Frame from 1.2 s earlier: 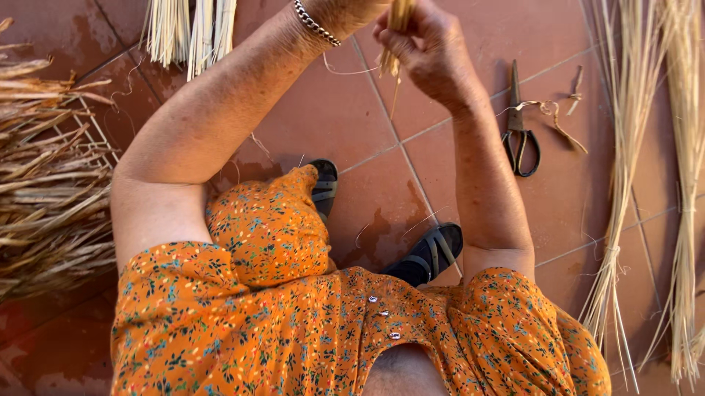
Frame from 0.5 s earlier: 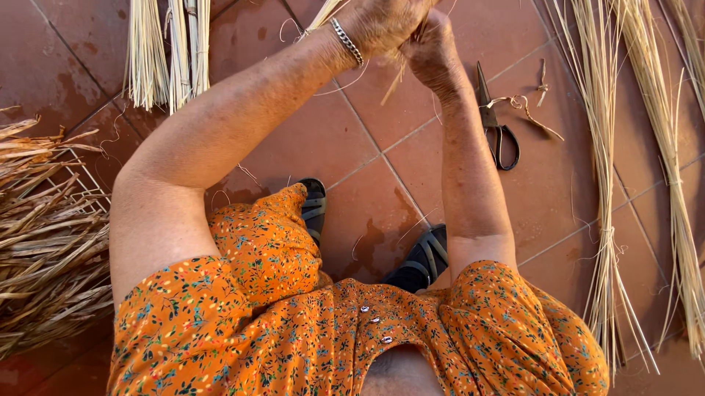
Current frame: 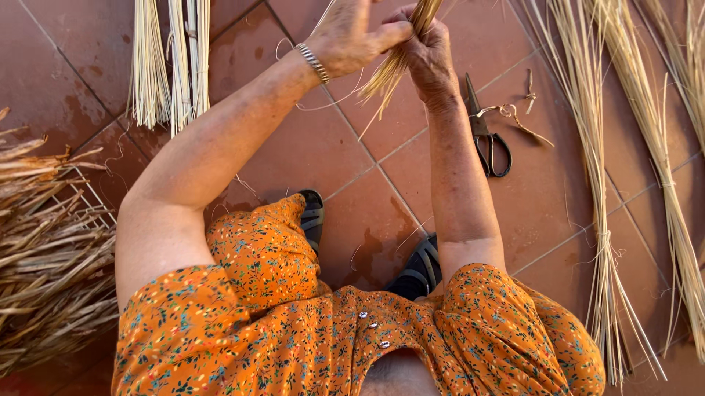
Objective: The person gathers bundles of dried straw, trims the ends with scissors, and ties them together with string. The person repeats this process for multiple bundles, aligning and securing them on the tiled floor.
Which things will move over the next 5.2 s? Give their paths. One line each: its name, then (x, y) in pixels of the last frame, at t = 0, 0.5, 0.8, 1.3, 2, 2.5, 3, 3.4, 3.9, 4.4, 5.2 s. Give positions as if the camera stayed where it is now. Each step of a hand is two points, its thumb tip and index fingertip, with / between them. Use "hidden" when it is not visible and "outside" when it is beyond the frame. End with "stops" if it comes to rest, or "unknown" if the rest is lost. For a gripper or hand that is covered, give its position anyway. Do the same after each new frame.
untied bundle of pale straw: (410, 40) (380, 22) (356, 21) (343, 28) (340, 61) (302, 73) (291, 85) (324, 78) (346, 73) (330, 81) (310, 99)
thin loose straw strand: hidden hidden hidden hidden hidden hidden hidden hidden hidden (370, 77) (398, 99)
left hand: (407, 34)/(387, 1) (342, 81)/(342, 93) (335, 84)/(341, 89) (312, 82)/(309, 76) (300, 115)/(295, 106) (284, 144)/(278, 144) (295, 136)/(296, 142) (324, 128)/(325, 132) (340, 134)/(340, 128) (333, 129)/(335, 128) (321, 124)/(323, 122)
right hand: (394, 25)/(388, 27) (364, 9)/(348, 16) (341, 2)/(328, 9) outside/(381, 28) (361, 25)/(368, 36) outside outside (393, 74)/(385, 60) (374, 45)/(372, 54) (379, 63)/(377, 58) (398, 66)/(392, 68)

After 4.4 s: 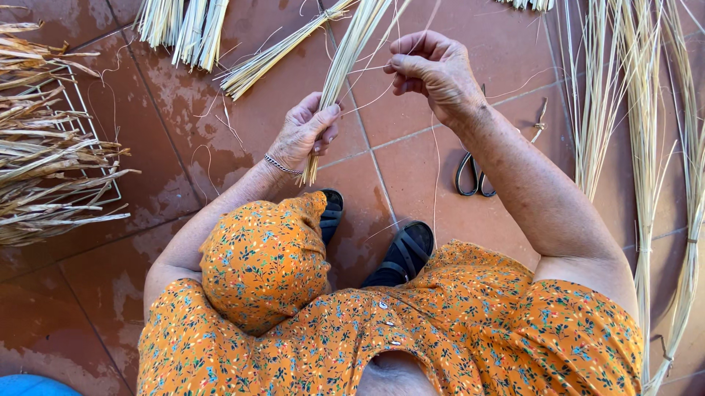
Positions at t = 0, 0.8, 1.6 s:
untied bundle of pale straw: (345, 61) (322, 73) (295, 58)
thin loose straw strand: (386, 68) (409, 99) (534, 88)
left hand: (335, 109)/(338, 109) (326, 101)/(329, 100) (296, 98)/(297, 100)
right hand: (397, 56)/(398, 50) (417, 66)/(412, 66) (589, 43)/(587, 43)

